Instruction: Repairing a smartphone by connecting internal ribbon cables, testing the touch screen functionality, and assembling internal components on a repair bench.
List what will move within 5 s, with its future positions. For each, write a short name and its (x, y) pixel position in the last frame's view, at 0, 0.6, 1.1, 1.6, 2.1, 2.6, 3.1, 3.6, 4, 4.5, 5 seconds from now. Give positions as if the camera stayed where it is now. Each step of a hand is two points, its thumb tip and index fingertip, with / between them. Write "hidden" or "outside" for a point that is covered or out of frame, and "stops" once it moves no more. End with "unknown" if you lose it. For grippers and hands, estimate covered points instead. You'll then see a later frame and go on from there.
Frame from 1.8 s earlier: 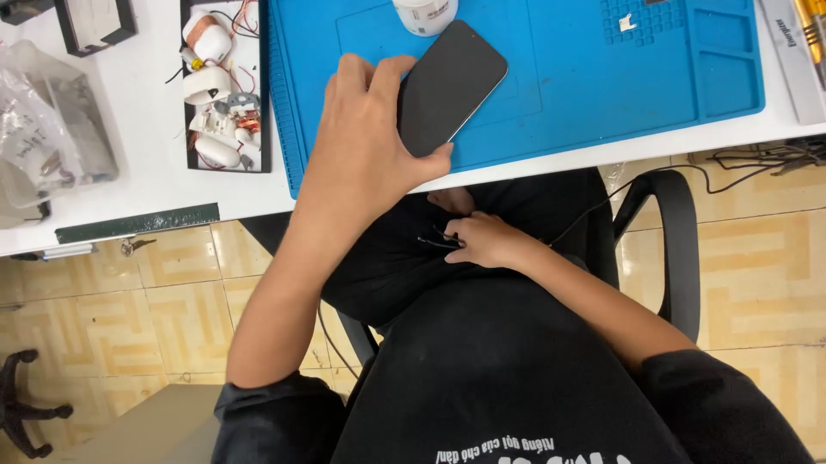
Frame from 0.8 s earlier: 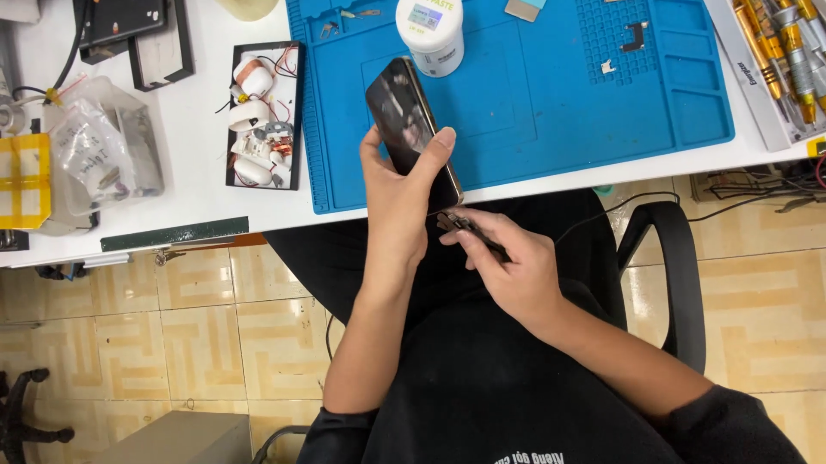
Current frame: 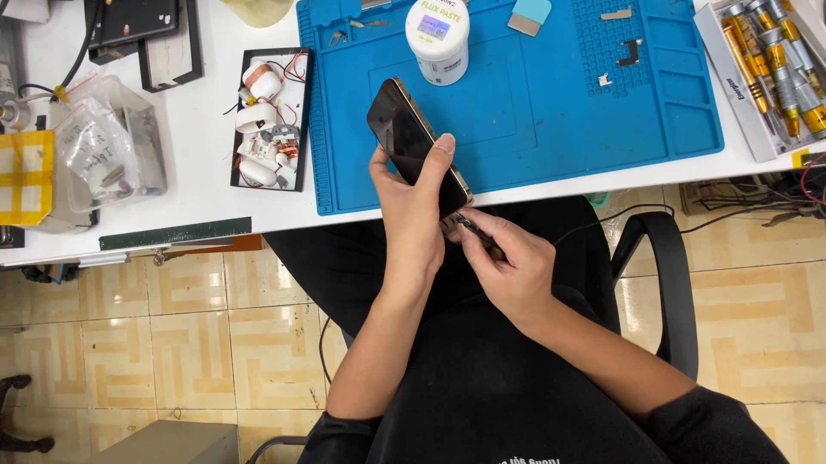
black smartphone with loose screen: (417, 146) (417, 141) (431, 148) stops
black multi-head charging cable: (480, 237) (481, 236) (479, 231) (476, 207) (476, 217) (490, 221) stops
white flux paste jar: (439, 41) (439, 41) (439, 41) (439, 41) (439, 41) (439, 41) (439, 41) (439, 41) (412, 17) (362, 4) (361, 11)
left hand: (446, 140)/(406, 137) (462, 149)/(395, 137) (469, 154)/(405, 141) (455, 129)/(415, 122) (405, 138)/(405, 132) outside outside outside (423, 47)/outside (386, 17)/outside outside
right hand: (466, 227)/(464, 210) (471, 226)/(472, 212) (481, 225)/(471, 218) (483, 197)/(464, 201) (479, 222)/(473, 212) outside outside unknown

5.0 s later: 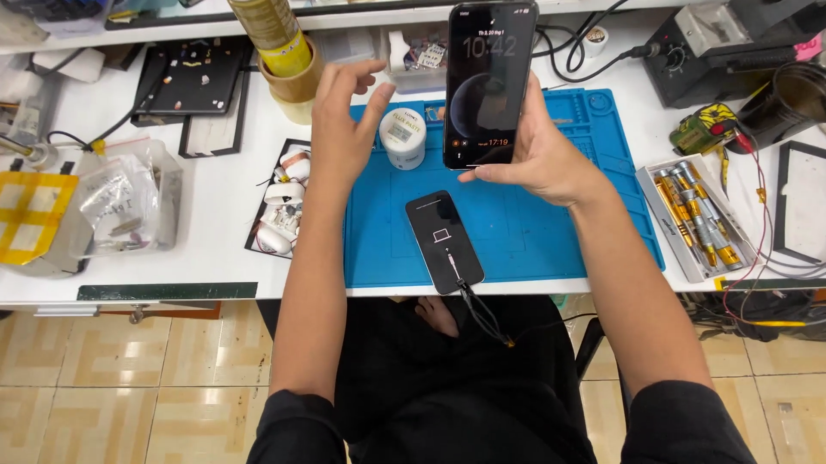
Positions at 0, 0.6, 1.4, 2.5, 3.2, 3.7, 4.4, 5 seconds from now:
large dark smartphone: (489, 85) (511, 69) (504, 78) (544, 67) (545, 66) (539, 72) (515, 83) (510, 85)
right hand: (473, 174)/(498, 56) (522, 111)/(520, 41) (524, 106)/(504, 50) (582, 69)/(529, 41) (592, 70)/(531, 41) (581, 74)/(531, 46) (560, 96)/(515, 54) (557, 100)/(512, 57)

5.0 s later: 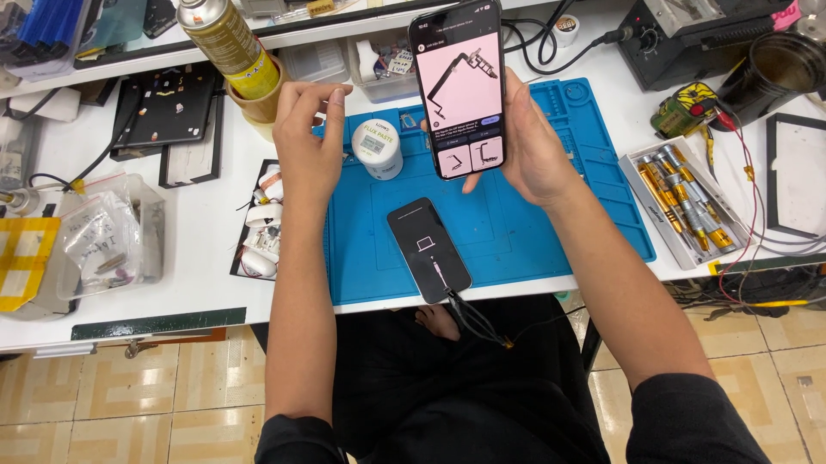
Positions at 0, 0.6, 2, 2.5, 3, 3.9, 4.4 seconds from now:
left hand: (338, 93)/(349, 90) (339, 93)/(349, 90) (313, 86)/(326, 85) (311, 96)/(317, 100) (306, 104)/(309, 117) (461, 309)/(411, 199) (466, 308)/(412, 200)

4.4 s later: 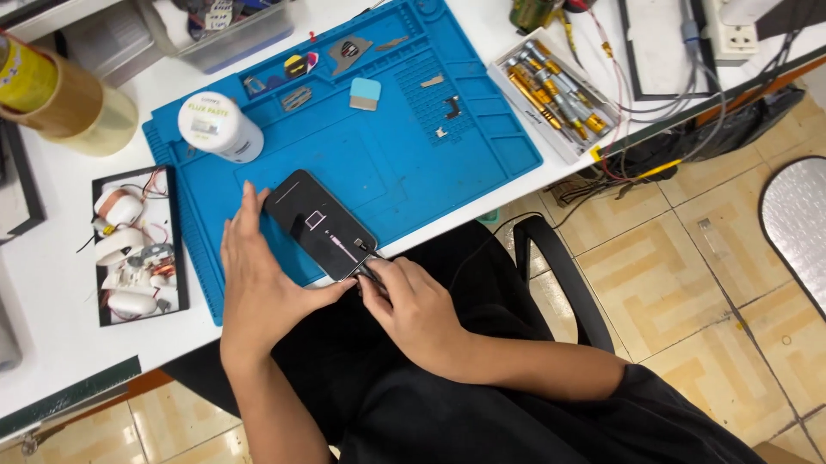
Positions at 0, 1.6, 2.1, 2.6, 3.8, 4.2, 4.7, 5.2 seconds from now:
black smartphone with loose screen: (320, 226) (311, 220) (311, 220) (311, 220) (337, 199) (341, 197) (340, 199) (315, 188)
black multi-head charging cable: (374, 278) (432, 288) (535, 318) (702, 158) hidden hidden hidden hidden
right hand: (363, 280)/(370, 265) (471, 298)/(462, 282) (572, 303)/(569, 308) (718, 173)/(709, 163) (553, 221)/(545, 182) (397, 207)/(365, 164) (398, 201)/(372, 160) (390, 171)/(372, 123)

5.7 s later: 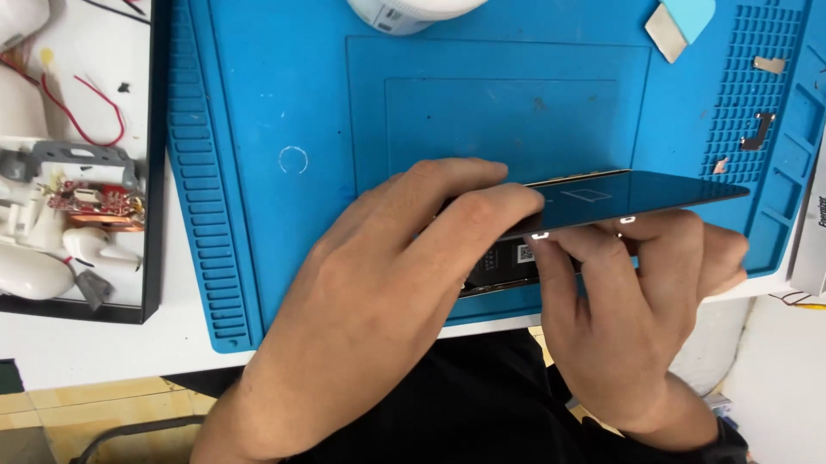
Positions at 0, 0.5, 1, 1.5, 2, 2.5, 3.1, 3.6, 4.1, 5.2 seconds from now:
black smartphone with loose screen: (542, 238) (535, 243) (548, 244) (528, 247) (528, 244) (522, 246) (536, 245) (545, 240) (530, 244) (556, 246)
left hand: (500, 245)/(534, 202) (480, 237)/(517, 207) (477, 234)/(524, 209) (491, 224)/(537, 182) (529, 225)/(564, 186) (514, 220)/(556, 189) (525, 218)/(568, 189) (532, 207)/(566, 181) (522, 215)/(570, 185) (462, 235)/(512, 200)
right hand: (548, 222)/(557, 246) (539, 221)/(561, 236) (621, 260)/(622, 248) (631, 260)/(575, 234) (579, 273)/(574, 220) (580, 284)/(584, 220) (566, 263)/(645, 209) unknown

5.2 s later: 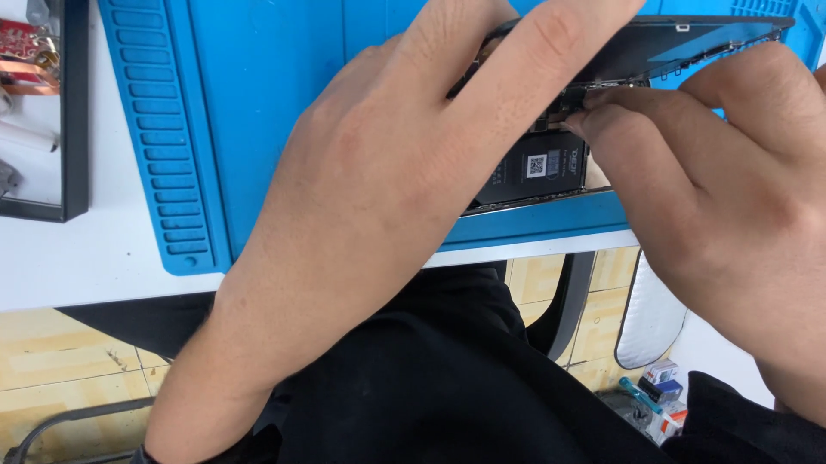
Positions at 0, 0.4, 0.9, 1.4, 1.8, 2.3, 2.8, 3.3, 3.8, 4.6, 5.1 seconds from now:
black smartphone with loose screen: (549, 139) (543, 138) (549, 128) (561, 122) (557, 136) (553, 141) (556, 137) (559, 145) (573, 128) (550, 138) (556, 127)
left hand: (446, 90)/(514, 17) (441, 90)/(500, 14) (442, 93)/(497, 14) (459, 72)/outside (464, 71)/outside (465, 80)/outside (458, 96)/(507, 4) (467, 91)/(509, 1) (467, 97)/(506, 6) (437, 118)/(467, 41) (451, 110)/(485, 23)
right hand: (598, 76)/(609, 101) (602, 78)/(614, 129) (685, 122)/(679, 91) (635, 124)/(641, 115) (626, 82)/(614, 110) (608, 75)/(626, 127) (639, 80)/(614, 97) (612, 66)/(626, 105) (641, 182)/(669, 151) (629, 124)/(610, 97) (606, 148)/(609, 109)

